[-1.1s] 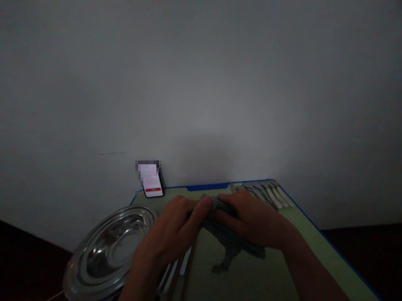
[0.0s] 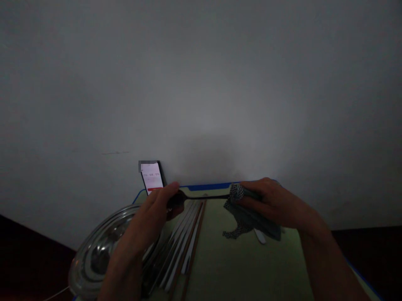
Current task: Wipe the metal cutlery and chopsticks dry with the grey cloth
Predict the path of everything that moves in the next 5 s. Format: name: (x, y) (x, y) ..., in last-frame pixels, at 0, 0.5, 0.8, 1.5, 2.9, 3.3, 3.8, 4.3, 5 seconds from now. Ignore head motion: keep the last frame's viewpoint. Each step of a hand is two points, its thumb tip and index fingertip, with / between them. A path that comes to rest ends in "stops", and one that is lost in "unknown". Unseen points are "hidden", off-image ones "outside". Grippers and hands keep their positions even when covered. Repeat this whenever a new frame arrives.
metal spoon: (207, 197) (208, 204) (205, 200) (193, 174) (204, 184) (215, 200) (201, 202) (197, 208) (202, 214)
grey cloth: (250, 217) (241, 226) (249, 222) (238, 213) (231, 220) (238, 224) (239, 207) (236, 188) (210, 201)
left hand: (178, 183)/(180, 199) (187, 190)/(181, 216) (177, 187)/(171, 209) (181, 173)/(184, 176) (202, 184)/(200, 182) (211, 190)/(212, 199) (178, 175)/(189, 193) (162, 177)/(174, 195) (186, 179)/(189, 199)
right hand: (233, 200)/(234, 206) (220, 209)/(225, 215) (232, 204)/(233, 210) (227, 189)/(228, 199) (216, 195)/(213, 203) (222, 203)/(220, 211) (232, 186)/(232, 198) (237, 171)/(227, 174) (212, 198)/(210, 197)

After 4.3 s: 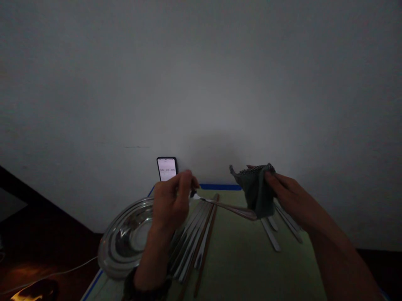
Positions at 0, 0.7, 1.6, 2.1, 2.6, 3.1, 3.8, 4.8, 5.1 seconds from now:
metal spoon: (220, 205) (223, 211) (222, 238) (212, 223) hidden hidden (218, 208) (272, 207) (266, 202)
grey cloth: (258, 189) (230, 200) (233, 208) (234, 206) (234, 208) (238, 226) (240, 244) (255, 235) (255, 244)
left hand: (188, 172)/(197, 190) (209, 175)/(210, 196) (217, 195)/(205, 211) (209, 189)/(200, 207) (208, 174)/(218, 191) (221, 182)/(231, 195) (201, 171)/(207, 189) (248, 213)/(244, 202) (244, 229)/(245, 216)
right hand: (261, 173)/(247, 175) (233, 197)/(229, 196) (235, 185)/(230, 186) (244, 188)/(238, 185) (238, 185)/(221, 195) (228, 206)/(227, 220) (232, 221)/(239, 236) (281, 209)/(274, 209) (279, 211)/(272, 201)

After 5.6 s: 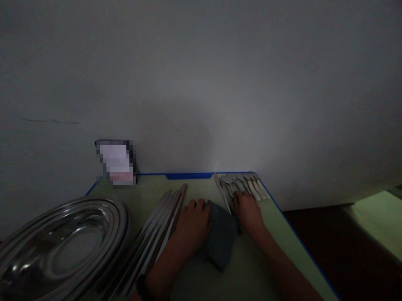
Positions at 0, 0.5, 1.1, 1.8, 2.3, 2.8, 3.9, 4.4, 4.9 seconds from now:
grey cloth: (219, 234) (219, 234) (206, 238) (203, 244) (211, 244) (211, 244) (211, 244) (211, 244) (200, 245)
metal table knife: (223, 196) (223, 196) (223, 196) (223, 196) (222, 193) (217, 198) (219, 208) (218, 198) (220, 202)
wooden chopstick: (173, 224) (173, 224) (173, 224) (173, 224) (173, 224) (173, 224) hidden hidden (161, 298)
left hand: (209, 223)/(211, 208) (209, 227)/(210, 211) (180, 222)/(184, 206) unknown
right hand: (237, 196)/(234, 197) (233, 198)/(233, 198) (208, 229)/(206, 216) (206, 250)/(207, 225) (215, 220)/(221, 207) (226, 206)/(225, 196) (238, 194)/(240, 196) (226, 201)/(226, 198) (195, 228)/(200, 213)

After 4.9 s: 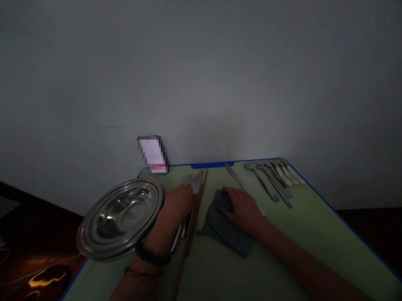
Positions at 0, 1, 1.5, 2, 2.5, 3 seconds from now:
grey cloth: (225, 222) (227, 220) (229, 215) (228, 215) (229, 215) (242, 195)
wooden chopstick: (189, 237) (193, 233) (195, 232) (191, 227) (195, 223) (201, 219)
right hand: (219, 206)/(223, 194) (222, 217)/(223, 212) (223, 213)/(223, 208) (223, 213)/(223, 208) (223, 213)/(223, 207) (244, 195)/(239, 188)

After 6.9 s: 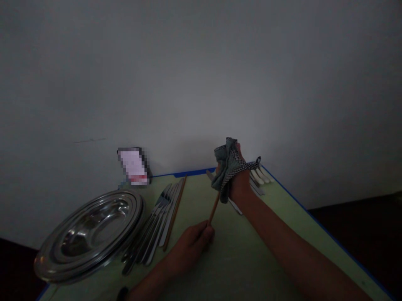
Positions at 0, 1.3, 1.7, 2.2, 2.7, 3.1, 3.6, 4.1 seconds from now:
grey cloth: (227, 167) (227, 168) (234, 165) (222, 173) (227, 173) (222, 174) hidden hidden
wooden chopstick: (218, 198) (216, 193) (220, 192) (214, 196) (217, 195) (214, 191) (215, 188) (219, 192)
left hand: (214, 227)/(211, 243) (211, 222)/(209, 241) (211, 226)/(210, 246) (211, 223)/(209, 242) (212, 224)/(211, 244) (211, 220)/(210, 237) (214, 218)/(213, 235) (212, 222)/(211, 240)
right hand: (236, 145)/(224, 156) (240, 140)/(229, 150) (244, 137)/(232, 150) (229, 145)/(220, 157) (233, 143)/(229, 156) (230, 143)/(225, 156) unknown

